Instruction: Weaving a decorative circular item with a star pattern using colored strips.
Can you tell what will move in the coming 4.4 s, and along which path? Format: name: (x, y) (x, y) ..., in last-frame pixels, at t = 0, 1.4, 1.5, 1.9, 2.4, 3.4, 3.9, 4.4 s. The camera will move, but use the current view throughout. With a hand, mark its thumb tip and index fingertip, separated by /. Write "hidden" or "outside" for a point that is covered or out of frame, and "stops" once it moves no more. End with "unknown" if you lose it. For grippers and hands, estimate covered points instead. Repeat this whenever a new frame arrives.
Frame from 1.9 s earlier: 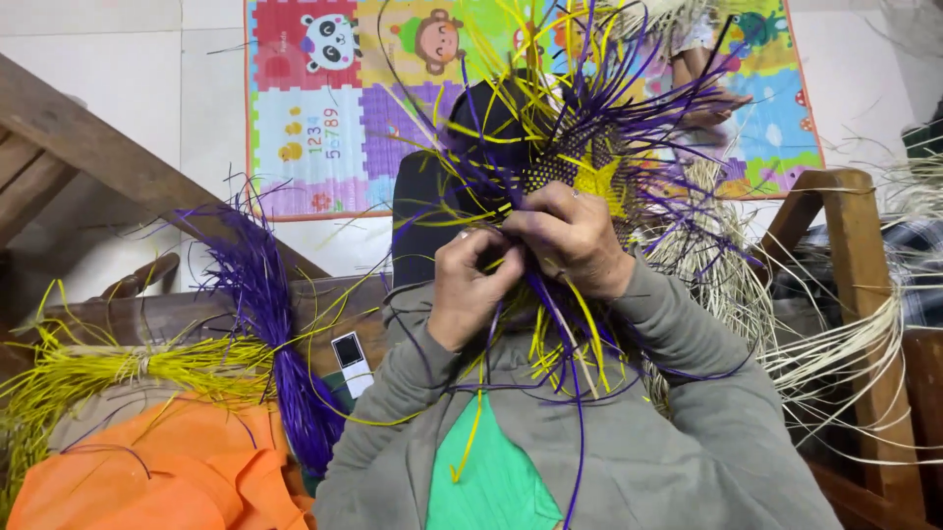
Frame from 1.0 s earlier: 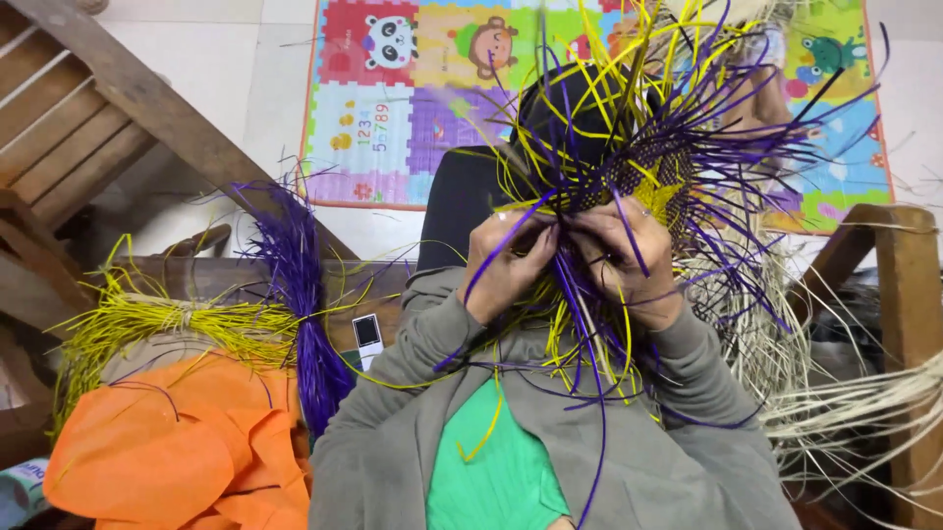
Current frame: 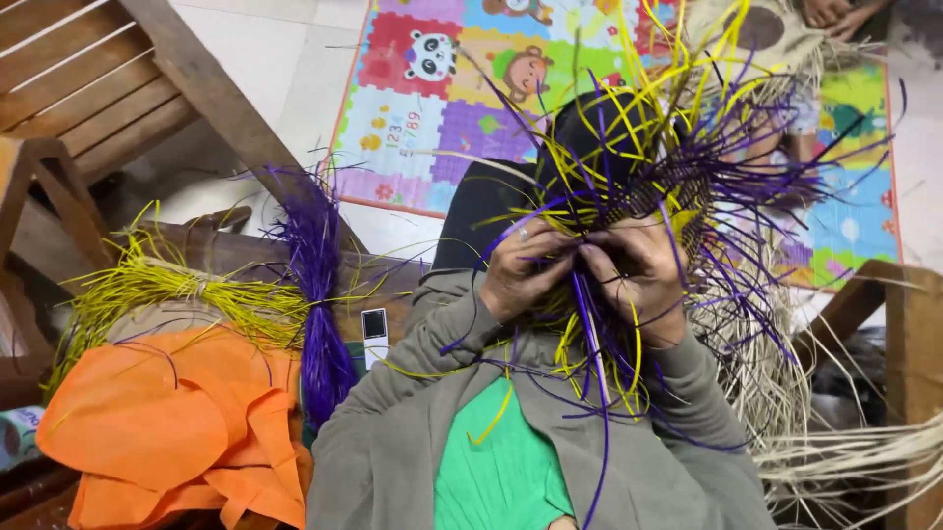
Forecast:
purple and yellow woven star piece: (660, 209) (644, 229) (649, 231) (658, 212) (659, 213) (649, 229) (648, 220) (640, 222)
left hand: (579, 251)/(575, 248) (574, 236)/(568, 235) (578, 242)/(574, 239) (581, 258)/(579, 256) (582, 250)/(576, 255) (567, 252)/(563, 250) (561, 256)/(562, 257) (568, 249)/(569, 247)

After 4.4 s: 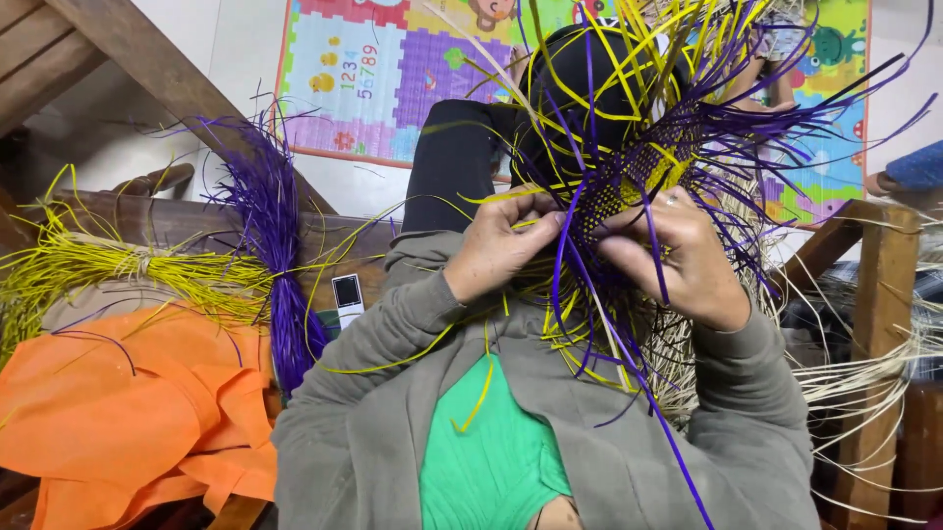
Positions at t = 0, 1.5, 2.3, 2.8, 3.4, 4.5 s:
purple and yellow woven star piece: (645, 183) (641, 179) (642, 168) (638, 162) (644, 162) (648, 162)
right hand: (604, 245)/(603, 240) (654, 236)/(625, 227) (580, 212)/(580, 211) (571, 200)/(569, 199) (573, 208)/(572, 212) (580, 220)/(578, 212)

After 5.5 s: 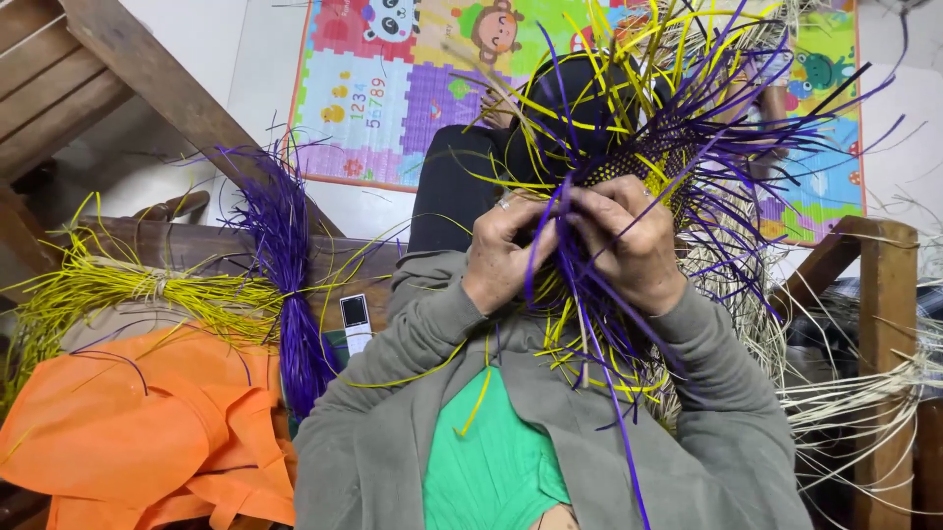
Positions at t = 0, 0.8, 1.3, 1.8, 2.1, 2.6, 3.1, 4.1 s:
purple and yellow woven star piece: (641, 183) (631, 208) (635, 186) (636, 173) (635, 175) (638, 178) (636, 223) (639, 210)
left hand: (556, 220)/(558, 213) (559, 222)/(555, 220) (565, 219)/(553, 217) (563, 222)/(563, 214) (559, 219)/(563, 214) (563, 221)/(568, 211) (564, 233)/(561, 228) (544, 224)/(548, 232)
right hand: (573, 213)/(570, 198) (624, 364)/(622, 369) (597, 243)/(595, 230) (576, 223)/(570, 212) (573, 222)/(576, 207) (571, 234)/(578, 227) (492, 398)/(497, 387) (777, 228)/(629, 212)

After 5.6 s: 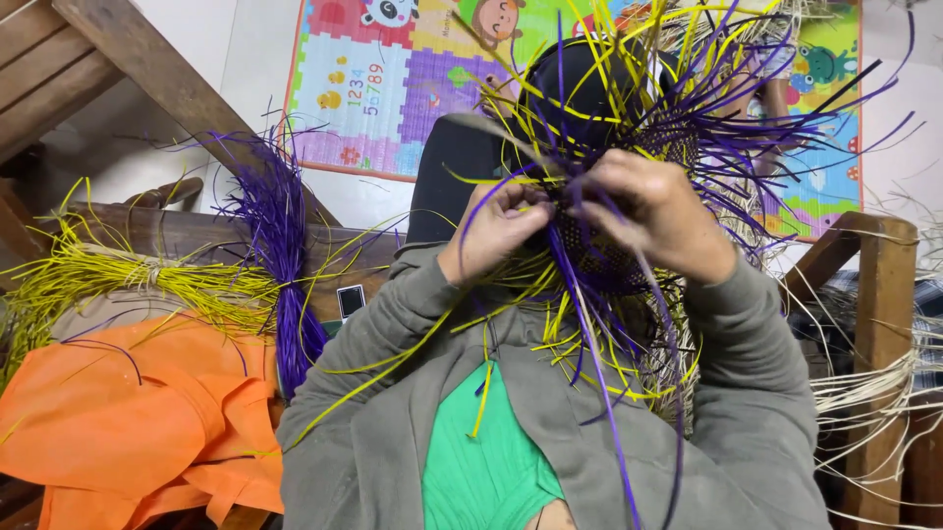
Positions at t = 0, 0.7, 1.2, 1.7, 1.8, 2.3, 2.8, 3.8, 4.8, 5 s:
left hand: (555, 210)/(556, 209) (560, 208)/(558, 208) (543, 209)/(549, 202) (544, 196)/(540, 181) (544, 200)/(539, 189) (543, 209)/(551, 202) (551, 211)/(548, 209) (550, 200)/(550, 196) stops
right hand: (576, 207)/(579, 194) (572, 194)/(575, 196) (561, 194)/(567, 181) (564, 194)/(567, 187) (565, 193)/(566, 188) (557, 202)/(566, 192) (572, 197)/(564, 193) (566, 213)/(567, 205) (594, 185)/(585, 183) (589, 188)/(585, 188)

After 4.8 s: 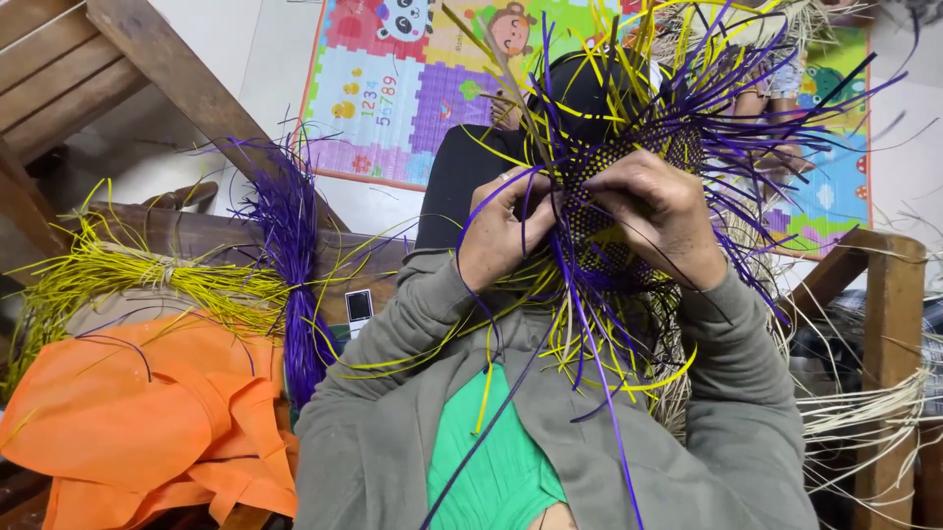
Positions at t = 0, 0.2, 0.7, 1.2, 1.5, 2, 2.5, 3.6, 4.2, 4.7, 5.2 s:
purple and yellow woven star piece: (631, 191) (631, 191) (637, 186) (636, 196) (633, 205) (635, 205) (630, 206) (625, 204) (634, 212) (570, 232) (607, 212)
left hand: (556, 199)/(557, 199) (557, 197)/(559, 202) (559, 199)/(555, 207) (561, 206)/(559, 204) (553, 197)/(546, 208) (519, 120)/(522, 187) (341, 186)/(470, 112) (317, 323)/(634, 332) outside/(396, 403) outside/(199, 427) (300, 263)/(293, 266)
right hand: (598, 188)/(590, 186) (594, 191)/(590, 191) (580, 204)/(576, 202) (547, 321)/(550, 281) (590, 352)/(581, 325) (547, 336)/(567, 327) (549, 336)/(563, 330) (572, 357)/(569, 342) (589, 364)/(591, 343) (558, 342)/(557, 337) (666, 325)/(658, 305)

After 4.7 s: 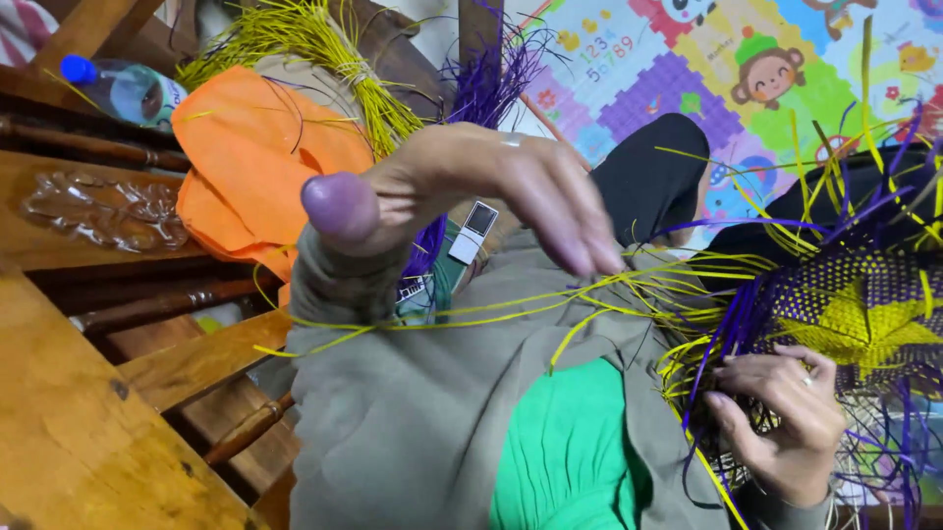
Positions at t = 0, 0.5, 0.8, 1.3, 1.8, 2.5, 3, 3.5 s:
purple and yellow woven star piece: (862, 321) (860, 322) (870, 323) (869, 319) (893, 325) outside outside outside
single yellow strip: hidden hidden hidden (493, 170) (546, 117) (671, 186) (677, 237) (697, 188)
left hand: (329, 183)/(593, 260) (504, 145)/(493, 143) (478, 162)/(476, 162) (478, 152)/(475, 156) (541, 125)/(543, 127) (694, 199)/(693, 187) (526, 86)/(522, 110) (559, 107)/(554, 126)
right hand: (711, 394)/(718, 390) (810, 457)/(821, 436) (844, 474)/(851, 446) (825, 447)/(843, 432) (870, 419)/(861, 398) (727, 320)/(695, 315) (934, 462)/(905, 445) (906, 302)/(902, 294)

